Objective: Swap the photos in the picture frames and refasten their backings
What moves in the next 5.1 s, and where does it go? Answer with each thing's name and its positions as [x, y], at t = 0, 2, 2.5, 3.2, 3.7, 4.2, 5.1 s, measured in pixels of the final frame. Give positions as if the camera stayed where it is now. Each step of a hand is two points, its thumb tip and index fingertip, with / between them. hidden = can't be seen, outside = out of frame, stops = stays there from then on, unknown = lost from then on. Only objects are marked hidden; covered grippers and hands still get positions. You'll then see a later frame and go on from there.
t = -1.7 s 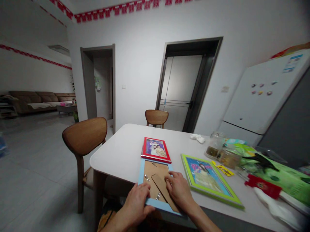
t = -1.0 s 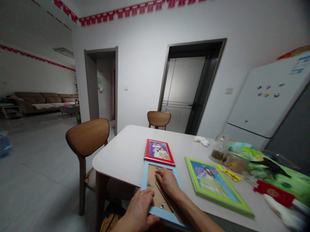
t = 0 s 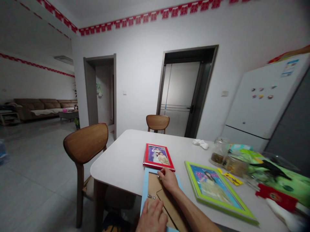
light blue picture frame: [162, 200] [214, 184] stops
larger red picture frame: [158, 156] [161, 156] [162, 173] [166, 198] [165, 198] [163, 197] [162, 196]
larger brown backing board: hidden hidden [181, 168] [169, 196] [166, 196] [163, 196] [160, 195]
left hand: [167, 227]/[171, 220] [152, 171]/[153, 164] [163, 167]/[160, 158] [147, 193]/[145, 178] [147, 198]/[146, 178] stops
right hand: [159, 171]/[160, 173] [174, 160]/[172, 160] [172, 198]/[165, 178] [149, 218]/[144, 204] [176, 194]/[171, 188] [173, 188]/[171, 188] [159, 175]/[158, 174]

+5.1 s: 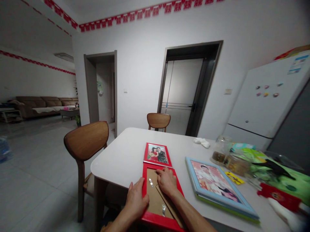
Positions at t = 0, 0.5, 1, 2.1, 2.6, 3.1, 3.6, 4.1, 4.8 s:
larger red picture frame: [161, 194] [162, 194] [162, 194] [165, 201] [165, 195] [166, 192] [168, 193] stops
larger brown backing board: [160, 194] [160, 192] [161, 193] [154, 187] [127, 182] [122, 182] stops
purple wedding photo with cream back: hidden hidden hidden hidden [164, 194] [165, 186] [141, 181] [140, 186] [144, 165]
left hand: [146, 195]/[145, 178] [145, 195]/[144, 177] [145, 195]/[146, 180] [142, 175]/[143, 179] [120, 173]/[119, 174] [174, 211]/[169, 183] [129, 184]/[128, 171] [126, 196]/[126, 182] [137, 177]/[141, 169]
right hand: [159, 174]/[158, 172] [170, 213]/[160, 205] [166, 212]/[158, 203] [164, 186]/[161, 176] [183, 196]/[183, 183] [179, 182]/[185, 174] [184, 190]/[185, 182] [184, 193]/[184, 189] [174, 187]/[171, 180]

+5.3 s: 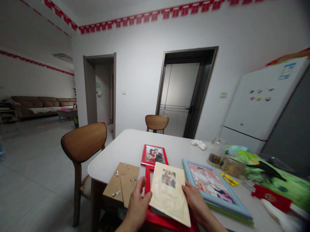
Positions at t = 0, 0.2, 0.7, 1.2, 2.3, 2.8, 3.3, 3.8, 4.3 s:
larger brown backing board: [122, 184] [122, 184] [122, 184] [122, 184] [145, 181] [170, 195] stops
left hand: [152, 194]/[146, 178] [155, 218]/[153, 193] outside/[158, 206] outside/[165, 210] [134, 195]/[138, 184] [161, 215]/[161, 202] [162, 231]/[161, 210] [162, 228]/[159, 201] [162, 230]/[159, 202]
right hand: [178, 186]/[173, 179] [177, 187]/[171, 181] [174, 185]/[175, 189] [176, 189]/[177, 189] [155, 195]/[152, 185] [180, 214]/[176, 203] [170, 226]/[165, 209] [169, 231]/[163, 215] [174, 191]/[173, 193]

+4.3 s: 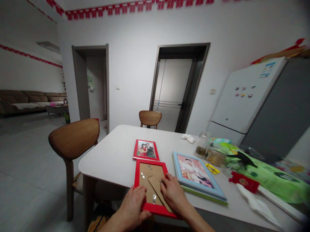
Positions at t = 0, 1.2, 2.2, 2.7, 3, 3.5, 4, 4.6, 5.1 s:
larger brown backing board: [154, 184] [153, 183] [157, 184] [156, 184] [155, 184] [153, 186] [149, 188] [150, 188] [154, 178]
white wiping cloth: [257, 204] [257, 204] [221, 205] [236, 189] [242, 182] [247, 195] stops
left hand: [149, 216]/[148, 192] [149, 216]/[149, 194] [145, 210]/[148, 190] [144, 213]/[147, 190] [145, 213]/[147, 190] [146, 216]/[146, 190] [147, 222]/[146, 192] [151, 224]/[150, 199] [155, 208]/[158, 184]
right hand: [162, 181]/[161, 183] [142, 180]/[137, 181] [237, 213]/[223, 211] unknown

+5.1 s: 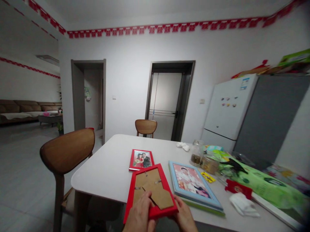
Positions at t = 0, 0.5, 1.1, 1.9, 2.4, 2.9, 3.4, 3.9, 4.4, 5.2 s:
larger red picture frame: [150, 192] [188, 176] [195, 180] [192, 182] stops
purple wedding photo with cream back: hidden [188, 175] [194, 179] [192, 181] stops
smaller red picture frame: [142, 160] [142, 160] [142, 160] [143, 161] [145, 180] [142, 176] [140, 185] [144, 191] stops
smaller brown backing board: hidden hidden hidden hidden hidden hidden [138, 184] [140, 190] [140, 189] [140, 191]
photo of couple in red dress and dark suit: [142, 159] [142, 159] [142, 159] [143, 160] [145, 179] [142, 174] hidden hidden hidden hidden
left hand: [152, 224]/[154, 196] [175, 179]/[168, 165] [180, 185]/[176, 175] [148, 179]/[146, 165] [156, 218]/[150, 192] [147, 196]/[148, 179] [127, 196]/[122, 183] [132, 219]/[130, 195] [136, 220]/[137, 197] [136, 221]/[135, 192]
right hand: [168, 195]/[163, 194] [202, 179]/[200, 173] [209, 182]/[207, 179] [157, 195]/[151, 189] unknown

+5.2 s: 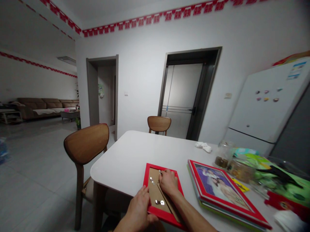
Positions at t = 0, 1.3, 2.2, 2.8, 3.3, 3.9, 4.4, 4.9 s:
smaller red picture frame: [163, 193] [163, 189] [165, 190] [165, 188] [165, 189] [168, 195] [167, 195] [169, 203]
smaller brown backing board: [161, 193] [164, 189] [126, 178] [124, 179] stops
photo of couple in red dress and dark suit: hidden hidden [165, 189] [163, 180] [147, 176] [144, 187] [145, 185] [158, 180]
left hand: [156, 222]/[154, 191] [157, 218]/[155, 194] [117, 175]/[118, 170] [187, 218]/[179, 186] [143, 179]/[146, 166] [130, 193]/[129, 183] [141, 201]/[148, 188] [150, 182]/[151, 177]
right hand: [161, 174]/[161, 173] [172, 198]/[168, 188] [184, 196]/[182, 185] [178, 181]/[184, 171] [179, 188]/[181, 176] [186, 199]/[184, 193] [185, 200]/[183, 193] [167, 183]/[161, 178]

